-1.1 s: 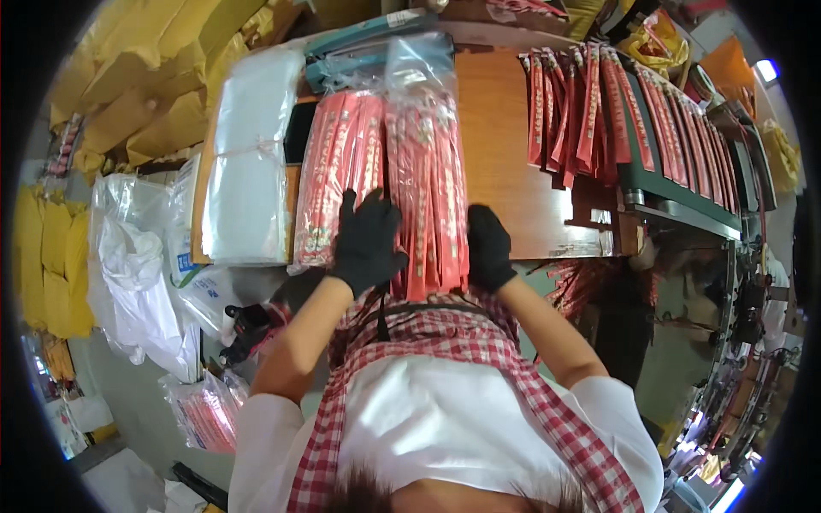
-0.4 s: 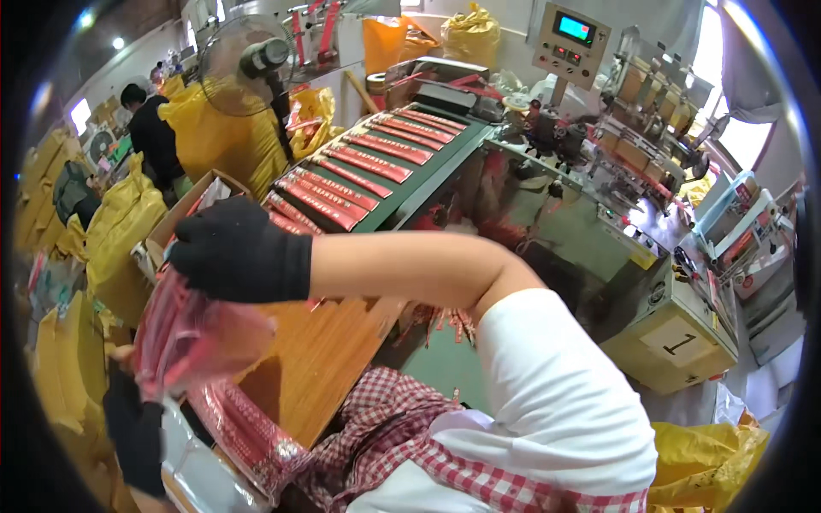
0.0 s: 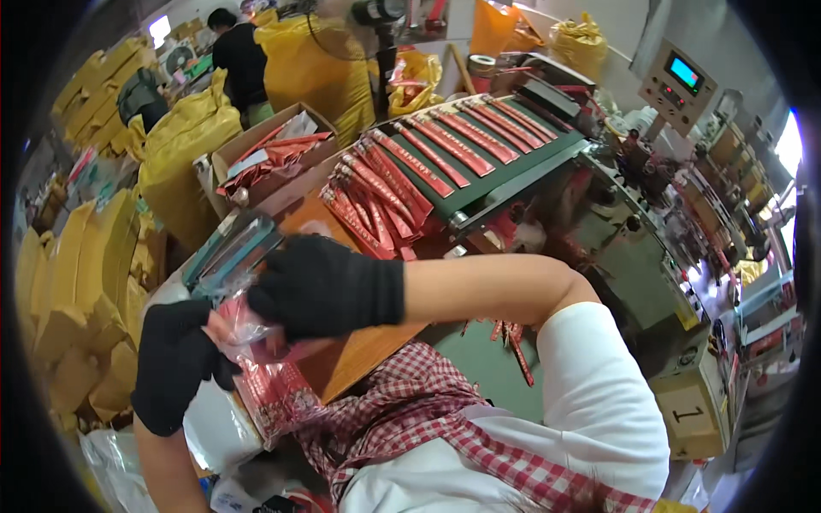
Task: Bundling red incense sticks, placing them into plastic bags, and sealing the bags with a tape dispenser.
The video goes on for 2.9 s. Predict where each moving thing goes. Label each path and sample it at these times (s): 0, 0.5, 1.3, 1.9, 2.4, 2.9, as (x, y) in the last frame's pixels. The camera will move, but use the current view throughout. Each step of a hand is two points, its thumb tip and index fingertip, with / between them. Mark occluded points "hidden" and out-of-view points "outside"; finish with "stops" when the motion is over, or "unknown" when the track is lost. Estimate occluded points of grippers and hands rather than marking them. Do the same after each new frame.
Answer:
clear plastic bag of red incense packets: (250, 333) (303, 341) (280, 302) (275, 332) (268, 358) (268, 371)
teal bag sealer: (231, 250) (231, 250) (226, 248) (241, 234) stops
left hand: (213, 328)/(226, 336) (302, 348)/(287, 334) (253, 280)/(255, 279) (228, 323)/(233, 310) (257, 341)/(228, 333) (253, 338)/(220, 326)
right hand: (270, 314)/(260, 290) (226, 238)/(227, 226) (270, 207)/(266, 191) (290, 308)/(288, 294) (291, 153)/(298, 146) (312, 136)/(310, 132)

